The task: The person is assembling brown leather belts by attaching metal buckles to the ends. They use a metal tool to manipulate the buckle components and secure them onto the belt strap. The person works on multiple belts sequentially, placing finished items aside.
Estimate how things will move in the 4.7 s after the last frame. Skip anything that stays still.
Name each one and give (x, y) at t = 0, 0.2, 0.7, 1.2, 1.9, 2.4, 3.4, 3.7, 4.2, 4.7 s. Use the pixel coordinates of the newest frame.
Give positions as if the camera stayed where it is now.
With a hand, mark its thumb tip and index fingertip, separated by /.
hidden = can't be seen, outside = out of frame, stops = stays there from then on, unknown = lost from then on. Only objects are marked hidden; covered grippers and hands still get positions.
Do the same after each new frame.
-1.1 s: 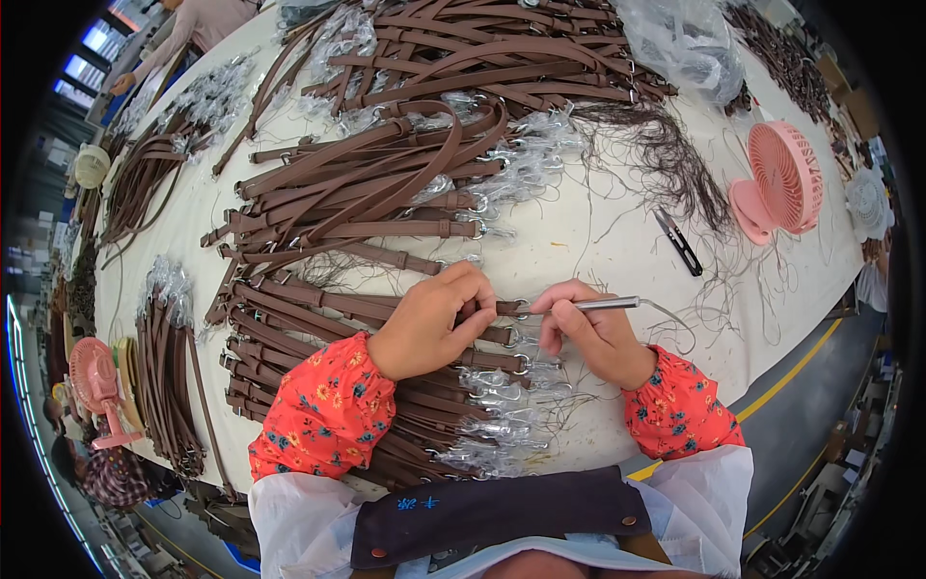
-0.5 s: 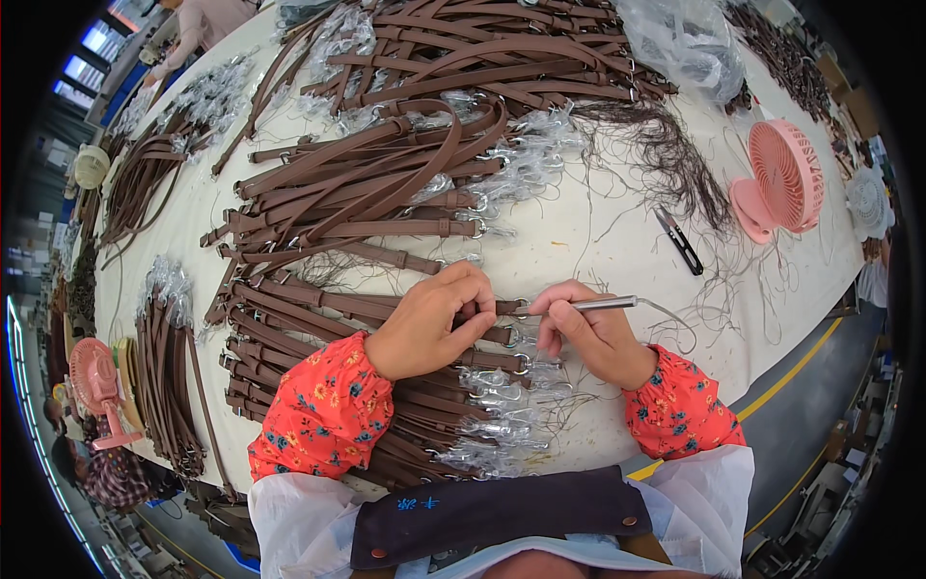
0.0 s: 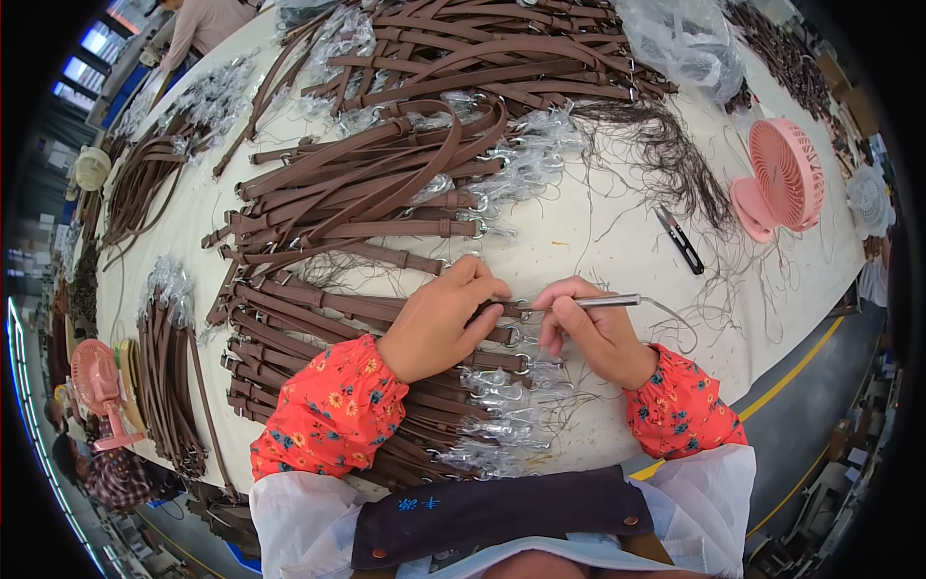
right hand: (559, 303)/(537, 306) (558, 303)/(537, 305) (557, 304)/(535, 304) (558, 304)/(536, 304) (573, 295)/(549, 293) (560, 304)/(539, 308) (576, 288)/(550, 297) (581, 277)/(556, 292) (562, 297)/(541, 313) (559, 298)/(538, 310)

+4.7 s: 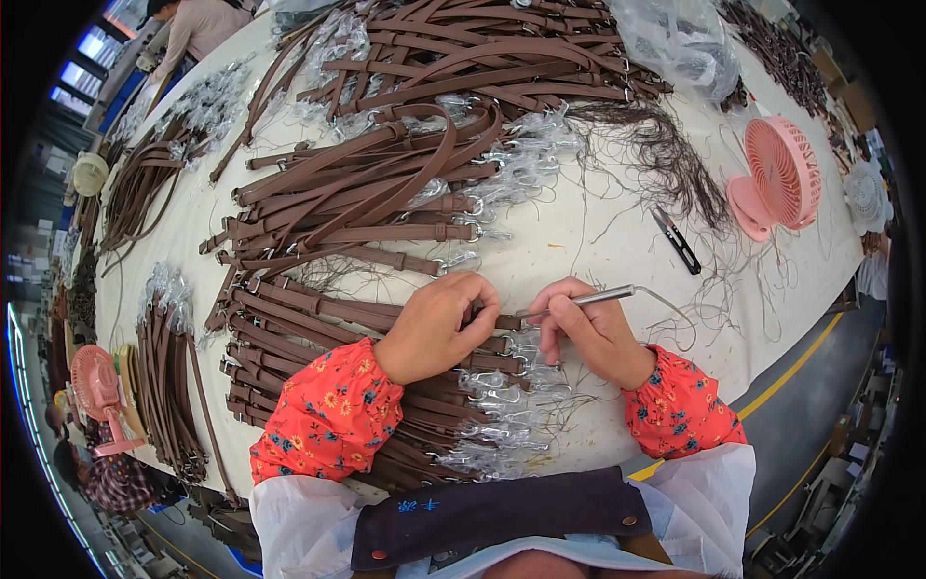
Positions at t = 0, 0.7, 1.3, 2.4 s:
corded silver pen-shaped tool: (586, 300) (570, 321) (588, 311) (586, 300)
brown leather strap with metal clasp: (353, 252) (343, 252) (399, 285) (401, 282)
left hand: (493, 315)/(487, 309) (444, 289)/(445, 271) (496, 325)/(500, 299) (496, 310)/(495, 301)
right hand: (555, 300)/(535, 313) (547, 329)/(524, 318) (562, 315)/(543, 295) (559, 298)/(538, 311)

